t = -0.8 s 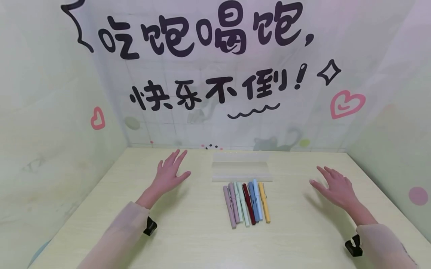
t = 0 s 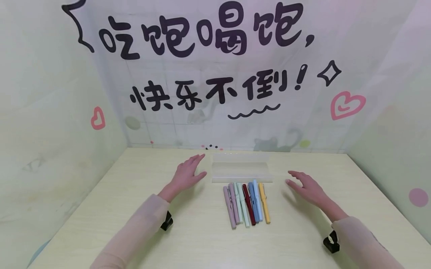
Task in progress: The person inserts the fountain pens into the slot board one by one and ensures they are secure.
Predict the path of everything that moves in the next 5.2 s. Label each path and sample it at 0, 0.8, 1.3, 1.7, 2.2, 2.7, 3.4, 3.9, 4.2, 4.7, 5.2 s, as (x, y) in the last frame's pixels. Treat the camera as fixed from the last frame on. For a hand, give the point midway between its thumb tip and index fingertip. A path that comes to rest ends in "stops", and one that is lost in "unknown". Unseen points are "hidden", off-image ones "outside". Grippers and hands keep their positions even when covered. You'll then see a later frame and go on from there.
yellow fountain pen: (265, 203) (265, 203) (265, 203) (265, 204) (269, 209) (273, 203) (273, 184) (273, 169) (272, 160) stops
left hand: (199, 163) (206, 153) (209, 152) stops
right hand: (282, 177) (259, 182) (255, 185) (254, 187) (256, 188) (258, 182) (264, 164) (267, 149) (266, 143) stops

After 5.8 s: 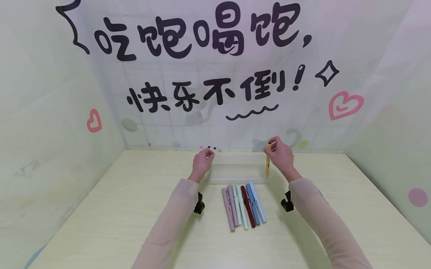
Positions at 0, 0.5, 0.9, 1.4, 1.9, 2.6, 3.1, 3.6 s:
right hand: (260, 146) (259, 147) (259, 147) (260, 146) (260, 147) (259, 146) (262, 146) (255, 164)

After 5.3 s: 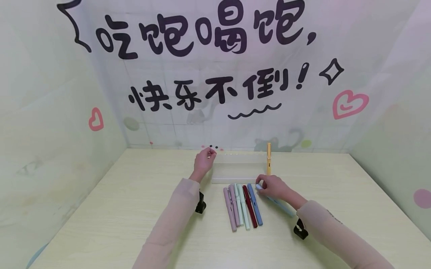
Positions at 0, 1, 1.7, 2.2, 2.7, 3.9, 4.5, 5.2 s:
light blue fountain pen: (275, 201) (274, 189) (272, 184) (270, 172) (268, 159) (264, 161) stops
right hand: (252, 187) (257, 170) (259, 163) (262, 150) (262, 140) (258, 145) stops

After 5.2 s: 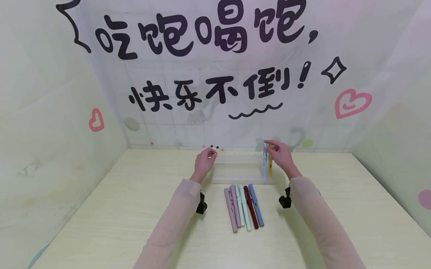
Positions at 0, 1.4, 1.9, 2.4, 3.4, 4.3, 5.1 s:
darker blue fountain pen: (256, 205) (256, 205) (256, 205) (257, 206) (269, 206) (262, 189) (262, 169)
right hand: (258, 144) (255, 158) (244, 184) (242, 190) (248, 190) (250, 168) (255, 150)

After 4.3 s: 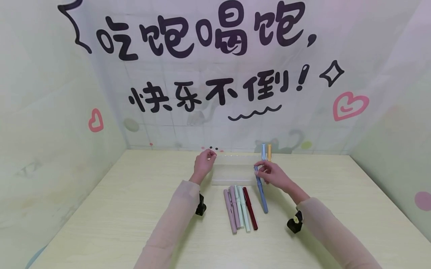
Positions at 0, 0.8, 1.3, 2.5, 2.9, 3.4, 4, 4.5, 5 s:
darker blue fountain pen: (261, 190) (261, 170) (262, 160) (259, 162) stops
right hand: (249, 169) (254, 152) (259, 143) (254, 148) stops

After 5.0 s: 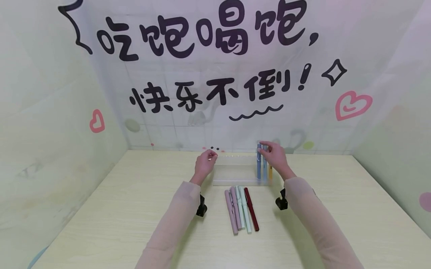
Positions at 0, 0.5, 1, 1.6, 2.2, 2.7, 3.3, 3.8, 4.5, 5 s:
dark red fountain pen: (251, 209) (251, 209) (251, 209) (252, 209) (251, 210) (256, 209) (260, 209) (260, 201) (260, 189) (260, 176)
right hand: (253, 146) (253, 151) (246, 173) (239, 190) (242, 192) (244, 192) (244, 189) (245, 181) (249, 171) (251, 158)

